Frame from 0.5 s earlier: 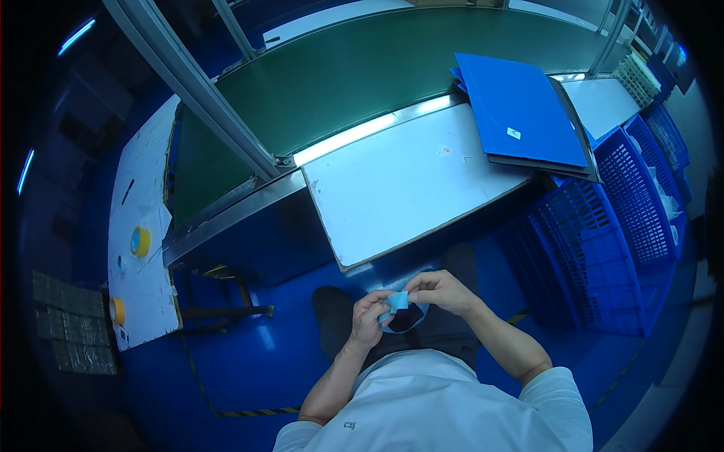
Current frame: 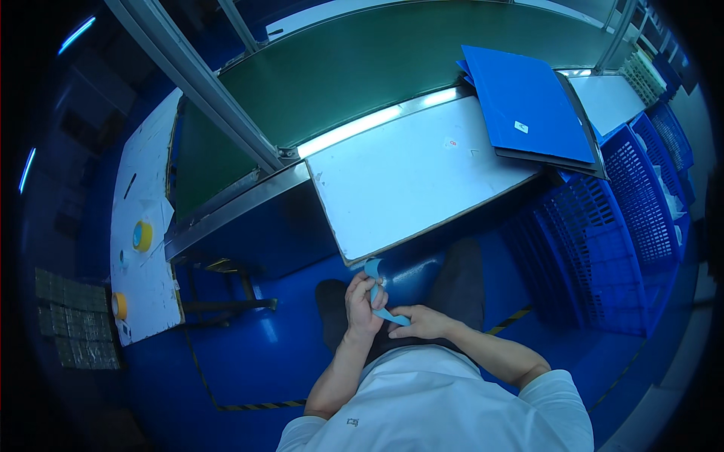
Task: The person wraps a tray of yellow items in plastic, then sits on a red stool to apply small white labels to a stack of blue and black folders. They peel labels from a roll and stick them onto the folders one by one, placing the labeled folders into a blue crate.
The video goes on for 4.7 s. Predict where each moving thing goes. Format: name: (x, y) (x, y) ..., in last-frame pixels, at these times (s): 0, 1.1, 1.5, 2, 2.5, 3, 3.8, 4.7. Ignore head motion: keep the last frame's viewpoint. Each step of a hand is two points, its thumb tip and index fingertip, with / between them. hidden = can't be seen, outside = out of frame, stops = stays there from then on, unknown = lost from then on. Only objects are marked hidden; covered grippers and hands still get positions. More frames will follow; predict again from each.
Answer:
light blue label backing strip: (378, 303) (391, 297) (369, 299) (359, 295) (299, 320) (235, 342) (166, 333) (152, 301)
crumpled wad of light blue backing paper: (138, 235) (138, 235) (138, 235) (138, 235) (138, 235) (138, 235) hidden (139, 287)
left hand: (370, 282)/(373, 272) (395, 299)/(397, 289) (381, 301)/(391, 298) (367, 298)/(372, 301) (359, 301)/(364, 298) (226, 329)/(229, 323) (161, 328)/(167, 328) (146, 283)/(155, 280)
right hand: (394, 328)/(387, 312) (385, 301)/(377, 291) (368, 297)/(356, 298) (347, 283)/(341, 286) (311, 285)/(305, 289) (184, 322)/(185, 313) (165, 241)/(166, 241) (147, 295)/(150, 290)

